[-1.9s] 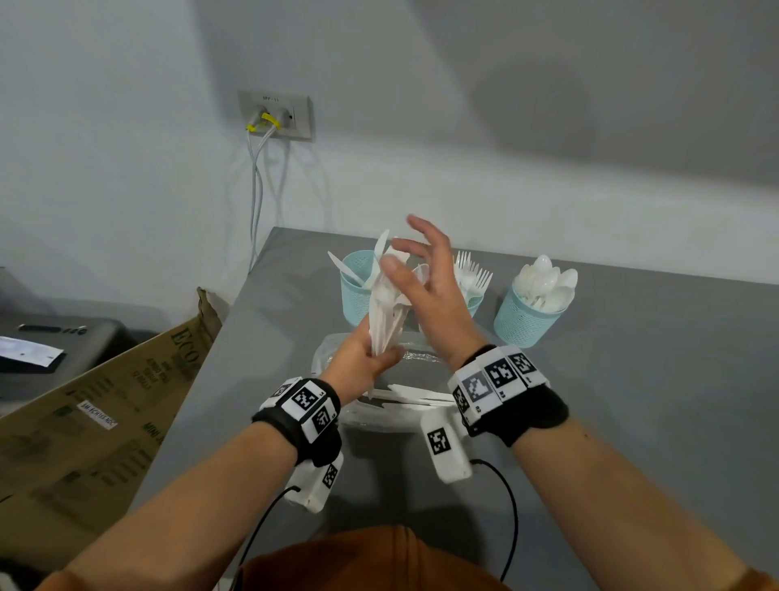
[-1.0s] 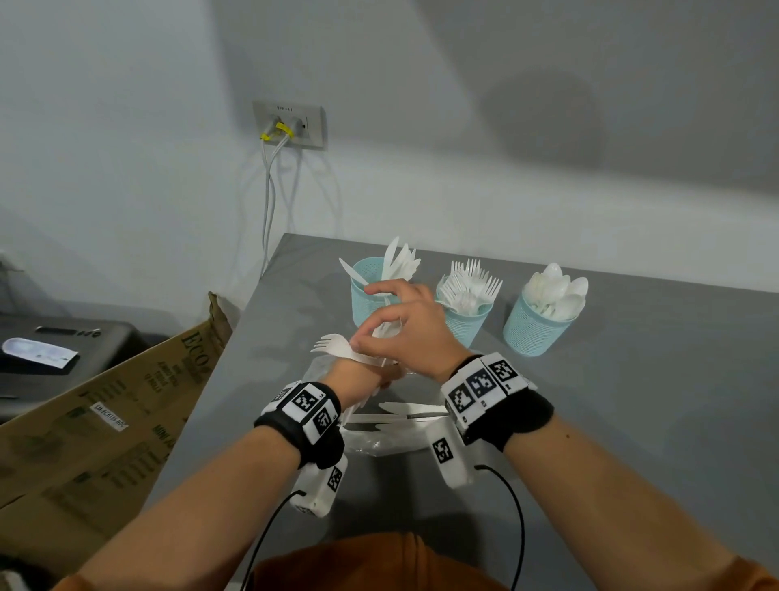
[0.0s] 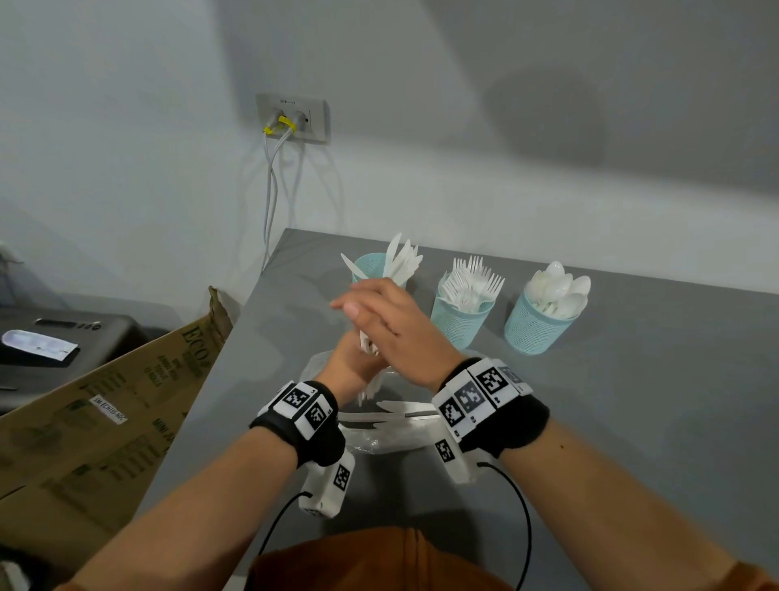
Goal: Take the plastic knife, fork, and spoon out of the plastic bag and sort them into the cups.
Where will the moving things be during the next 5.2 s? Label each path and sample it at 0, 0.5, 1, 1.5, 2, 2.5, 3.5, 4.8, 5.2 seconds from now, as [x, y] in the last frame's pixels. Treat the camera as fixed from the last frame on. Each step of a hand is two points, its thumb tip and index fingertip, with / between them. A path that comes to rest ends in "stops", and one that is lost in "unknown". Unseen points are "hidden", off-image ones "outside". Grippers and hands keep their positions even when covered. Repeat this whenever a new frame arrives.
bunch of white plastic cutlery: [368, 345] [370, 336] [378, 333] [380, 307] [383, 297] [380, 278] [353, 261] [374, 267] [378, 267]
white plastic knives: hidden hidden hidden hidden hidden [415, 223] [385, 235] [391, 226] [382, 222]
left hand: [376, 353]/[372, 329] [399, 358]/[395, 332] [394, 359]/[393, 346] [393, 325]/[394, 301] [399, 325]/[396, 308] [395, 304]/[390, 281] [367, 274]/[354, 253] [385, 284]/[373, 260] [391, 283]/[380, 258]
right hand: [351, 307]/[332, 305] [380, 313]/[372, 296] [400, 307]/[375, 285] [387, 271]/[389, 263] [407, 247]/[406, 248] [425, 210]/[409, 211] [368, 214]/[366, 224] [379, 222]/[372, 220] [381, 204]/[379, 210]

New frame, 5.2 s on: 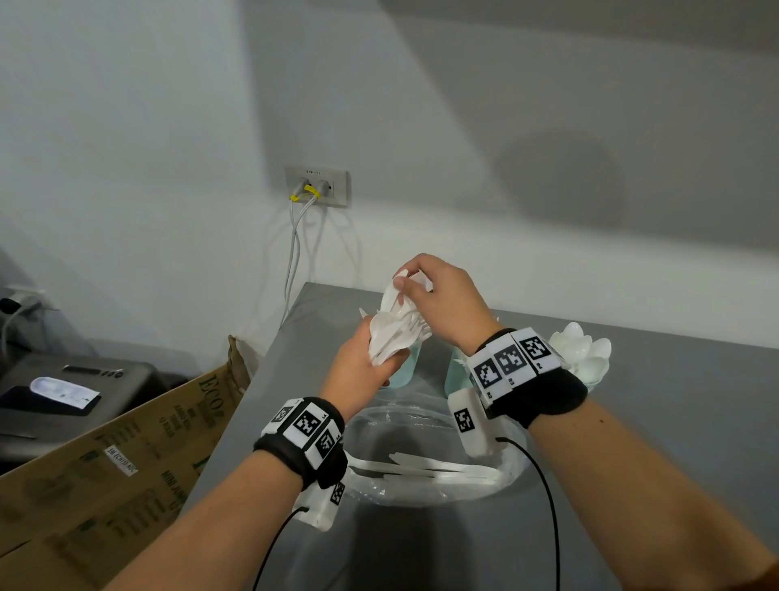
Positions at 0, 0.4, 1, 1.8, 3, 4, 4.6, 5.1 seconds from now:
bunch of white plastic cutlery: [394, 331] [393, 330] [377, 320] [362, 308] [344, 307] [395, 308] [433, 321] [447, 331]
white plastic knives: [399, 290] [418, 249] [410, 279] [435, 246] [395, 329] hidden hidden hidden
white plastic fork: hidden hidden hidden hidden hidden [453, 300] [487, 348] hidden
left hand: [407, 348]/[397, 322] [404, 350]/[393, 325] [389, 335]/[370, 317] [382, 322]/[362, 304] [366, 316]/[355, 307] [409, 309]/[404, 305] [448, 333]/[441, 318] [460, 342]/[451, 328]
right hand: [398, 274]/[396, 279] [447, 200]/[440, 208] [392, 267]/[397, 271] [466, 203]/[470, 199] [392, 295]/[395, 289] [484, 263]/[494, 256] [507, 348]/[493, 344] [482, 292]/[463, 278]

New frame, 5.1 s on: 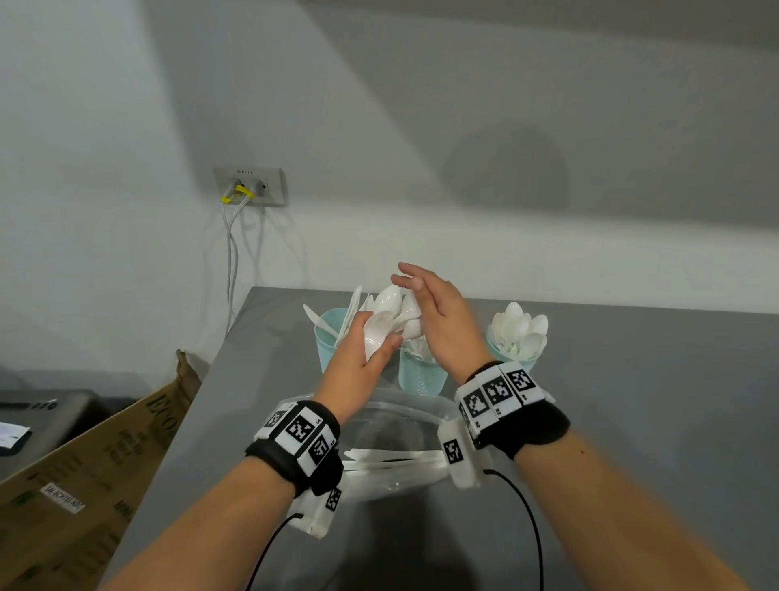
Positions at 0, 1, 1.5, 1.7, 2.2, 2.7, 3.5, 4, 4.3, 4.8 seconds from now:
bunch of white plastic cutlery: [385, 322] [387, 320] [369, 313] [358, 317] [470, 329] [537, 314] hidden hidden hidden hidden
teal cup of forks: [421, 370] [421, 370] [421, 370] [421, 370] [421, 370] [435, 355] [420, 363] [413, 361] [399, 360] [397, 357]
white plastic fork: hidden [430, 276] [437, 329] [436, 332] hidden hidden hidden hidden hidden hidden
white plastic spoon: hidden hidden hidden hidden hidden [467, 331] [467, 331] [467, 331] [443, 333] [437, 351]
left hand: [398, 332]/[389, 318] [395, 329]/[393, 329] [360, 321]/[371, 330] [350, 325]/[373, 338] [458, 327]/[478, 356] [452, 361]/[463, 352] [420, 361]/[438, 350] [413, 364]/[428, 353] [404, 365]/[420, 351] [402, 358]/[418, 343]
right hand: [414, 280]/[397, 268] [465, 239]/[457, 226] [453, 320]/[444, 321] [446, 329]/[443, 333] [450, 314]/[453, 333] [522, 303]/[530, 306] [473, 347]/[476, 322] [511, 332]/[531, 316] [454, 336]/[451, 339] [441, 350]/[431, 349]

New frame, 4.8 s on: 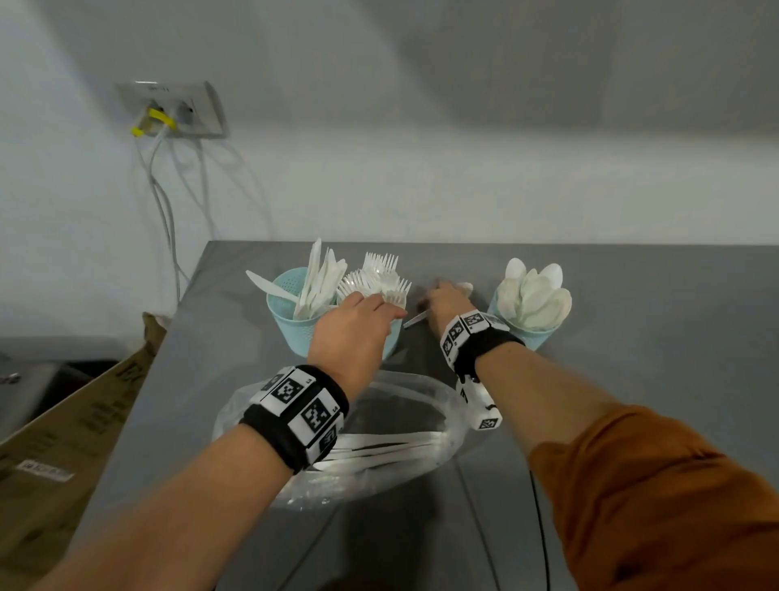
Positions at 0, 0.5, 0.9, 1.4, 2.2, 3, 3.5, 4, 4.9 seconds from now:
bunch of white plastic cutlery: [371, 452] [371, 452] [371, 452] [371, 452] [371, 452] [328, 471] [296, 478] [316, 461] [298, 366]
clear plastic bag: [353, 436] [353, 436] [353, 436] [353, 436] [353, 436] [352, 451] [340, 447] [336, 464] [328, 462]
teal cup of forks: [374, 329] [395, 334] [424, 337] [421, 339] [410, 328] [388, 337] stops
teal cup of spoons: [526, 327] [526, 327] [526, 327] [526, 327] [496, 322] stops
white plastic spoon: [426, 312] [459, 212] [541, 272] [522, 292] hidden hidden hidden hidden hidden
left hand: [380, 330]/[400, 312] [394, 340]/[418, 323] [416, 325]/[448, 310] [407, 327]/[441, 311] [404, 338]/[426, 317] [276, 506]/[256, 421] [264, 516]/[252, 416] [243, 514]/[232, 404] [323, 426]/[319, 379]
right hand: [431, 309]/[420, 306] [464, 223]/[461, 223] [548, 251]/[528, 269] [510, 297]/[519, 289] [505, 321]/[516, 284] [393, 475]/[378, 442] [322, 498]/[317, 427] [358, 483]/[355, 437] [250, 409]/[266, 364]

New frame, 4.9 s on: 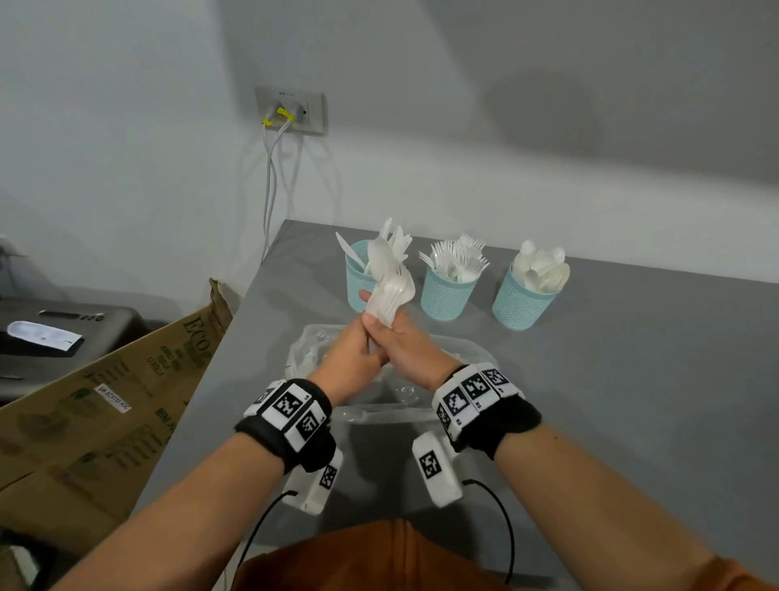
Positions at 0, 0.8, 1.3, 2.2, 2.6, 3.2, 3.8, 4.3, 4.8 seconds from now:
bunch of white plastic cutlery: [387, 290] [380, 333] [379, 289] [380, 259] [346, 244] [322, 226] [354, 235] [359, 239] [364, 236]
white plastic knives: hidden hidden hidden [411, 223] [453, 147] [377, 229] hidden hidden hidden
white plastic knife: hidden hidden hidden hidden hidden hidden hidden [378, 217] [391, 204]
left hand: [394, 343]/[393, 310] [400, 353]/[406, 340] [396, 309]/[390, 275] [397, 272]/[391, 261] [361, 257]/[362, 262] [337, 234]/[340, 234] [363, 249]/[363, 236] [364, 249]/[370, 242] [366, 246]/[375, 242]
right hand: [357, 309]/[356, 293] [391, 291]/[364, 287] [390, 269]/[406, 270] [414, 218]/[400, 218] [483, 115]/[468, 119] [392, 180]/[375, 192] [376, 205]/[364, 189] [381, 210]/[374, 205] [386, 201]/[383, 188]

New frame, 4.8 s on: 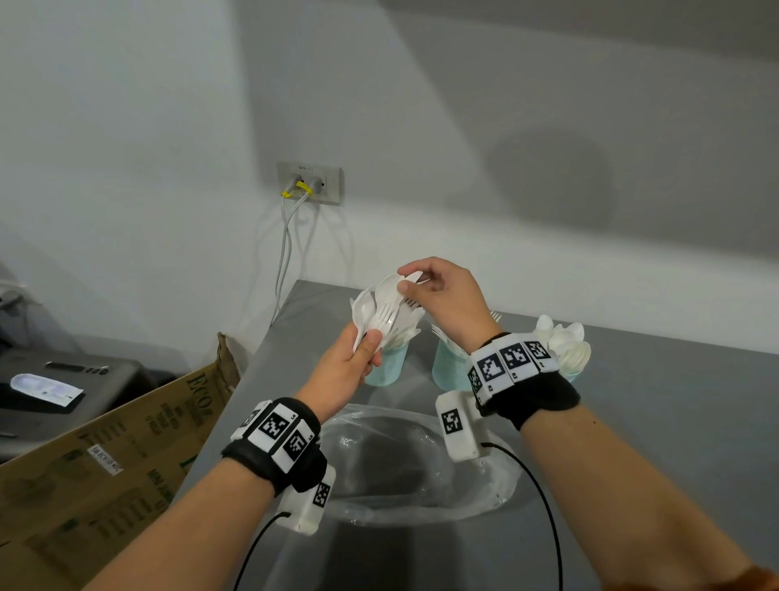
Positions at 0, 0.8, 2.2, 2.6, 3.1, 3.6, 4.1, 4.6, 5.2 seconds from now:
bunch of white plastic cutlery: [375, 316] [341, 310] [434, 306] [433, 306] [439, 311] [428, 313] [451, 311] [558, 325] [578, 333]
white plastic knife: [404, 286] [455, 235] hidden hidden hidden hidden hidden hidden hidden
few white plastic forks: hidden hidden [498, 302] [485, 318] hidden hidden hidden hidden hidden
white plastic fork: hidden hidden hidden hidden hidden [501, 306] [484, 334] hidden hidden
left hand: [377, 328]/[386, 322] [346, 325]/[349, 315] [446, 317]/[444, 323] [441, 319]/[439, 330] [449, 326]/[440, 324] [464, 339]/[434, 327] [444, 326]/[453, 330] [547, 363]/[538, 359] [553, 362]/[539, 353]
right hand: [400, 283]/[397, 271] [484, 205]/[486, 193] [500, 276]/[523, 258] [476, 314]/[484, 294] [470, 295]/[465, 307] [510, 286]/[519, 259] [489, 331]/[485, 331] [541, 323]/[541, 335] [566, 340]/[566, 342]

